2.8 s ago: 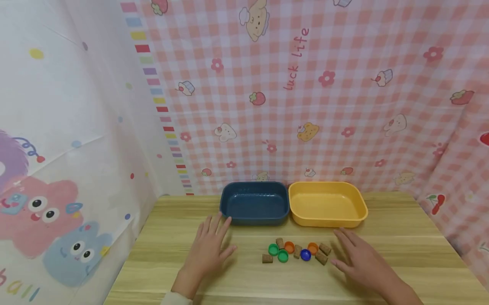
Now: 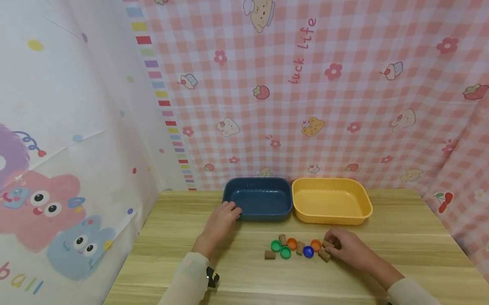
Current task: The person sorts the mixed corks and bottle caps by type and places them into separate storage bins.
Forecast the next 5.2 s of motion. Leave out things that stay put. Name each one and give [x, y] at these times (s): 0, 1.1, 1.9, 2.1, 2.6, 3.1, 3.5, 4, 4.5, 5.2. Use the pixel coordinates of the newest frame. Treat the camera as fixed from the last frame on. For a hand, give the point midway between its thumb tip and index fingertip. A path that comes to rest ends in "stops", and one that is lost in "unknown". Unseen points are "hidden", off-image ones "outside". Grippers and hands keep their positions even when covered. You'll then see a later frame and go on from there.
brown cork: [328, 245] [328, 240] [322, 229] [319, 228] [309, 219] [297, 207] [290, 199] [281, 193] [274, 190] [268, 192]
right hand: [319, 241] [320, 236] [314, 227] [311, 225] [301, 217] [290, 206] [285, 199] [276, 193] [269, 191] [264, 191]

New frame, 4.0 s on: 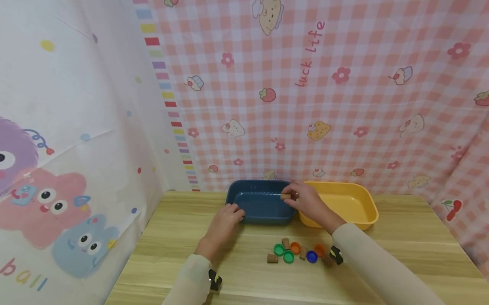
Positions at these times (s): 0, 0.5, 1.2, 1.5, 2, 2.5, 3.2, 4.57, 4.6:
brown cork: [286, 197] [278, 193] [272, 195] [273, 195] [273, 195] [270, 206] stops
right hand: [280, 196] [273, 194] [268, 194] [268, 194] [268, 195] [268, 194] [271, 197] [290, 217] [290, 218]

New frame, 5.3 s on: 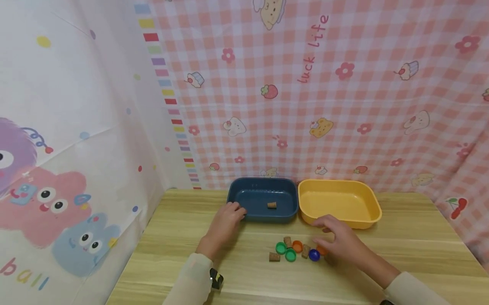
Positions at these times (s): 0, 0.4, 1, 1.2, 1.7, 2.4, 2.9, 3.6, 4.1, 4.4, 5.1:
brown cork: [330, 258] [330, 258] [330, 258] [330, 258] [330, 258] [331, 259] [332, 259] [331, 250] [330, 234] [325, 226] [308, 208]
right hand: [307, 230] [316, 240] [324, 253] [325, 254] [324, 256] [325, 257] [326, 256] [325, 248] [324, 231] [319, 224] [304, 208]

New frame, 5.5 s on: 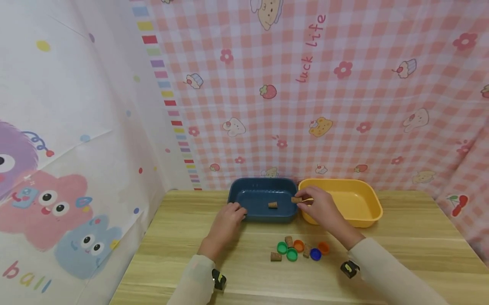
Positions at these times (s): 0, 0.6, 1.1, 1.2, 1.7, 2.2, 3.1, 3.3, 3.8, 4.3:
brown cork: [296, 200] [287, 194] [284, 192] [283, 191] [283, 192] [283, 193] [278, 193] stops
right hand: [293, 199] [284, 194] [280, 191] [280, 191] [281, 191] [279, 192] [278, 192] [279, 190] [281, 191] [286, 199]

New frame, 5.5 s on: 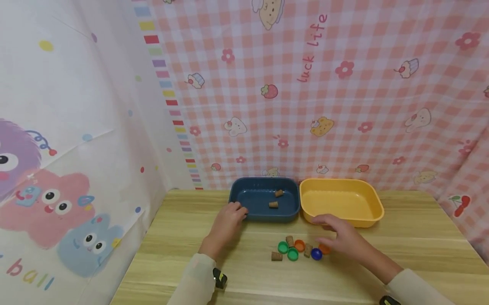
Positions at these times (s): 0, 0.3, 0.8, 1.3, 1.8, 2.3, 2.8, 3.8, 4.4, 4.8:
orange bottle cap: [325, 249] [325, 249] [325, 249] [325, 249] [325, 247] [327, 245] [330, 240] [332, 213] [333, 199] [331, 193]
right hand: [308, 227] [312, 233] [316, 241] [315, 243] [315, 244] [318, 242] [321, 237] [324, 212] [324, 197] [322, 191]

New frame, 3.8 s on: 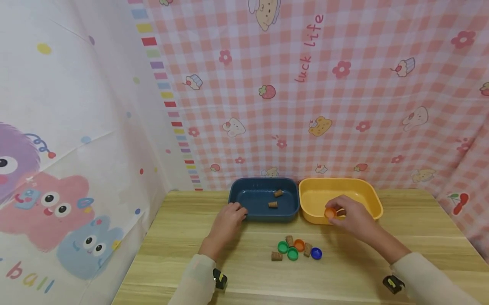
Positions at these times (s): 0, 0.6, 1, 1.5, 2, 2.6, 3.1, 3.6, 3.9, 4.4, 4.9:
orange bottle cap: [331, 213] [332, 198] [329, 192] [330, 190] [331, 191] [332, 192] [332, 192] [329, 203] stops
right hand: [323, 211] [323, 197] [321, 191] [321, 189] [322, 190] [324, 191] [324, 192] [323, 191] [323, 192] [319, 192] [324, 195]

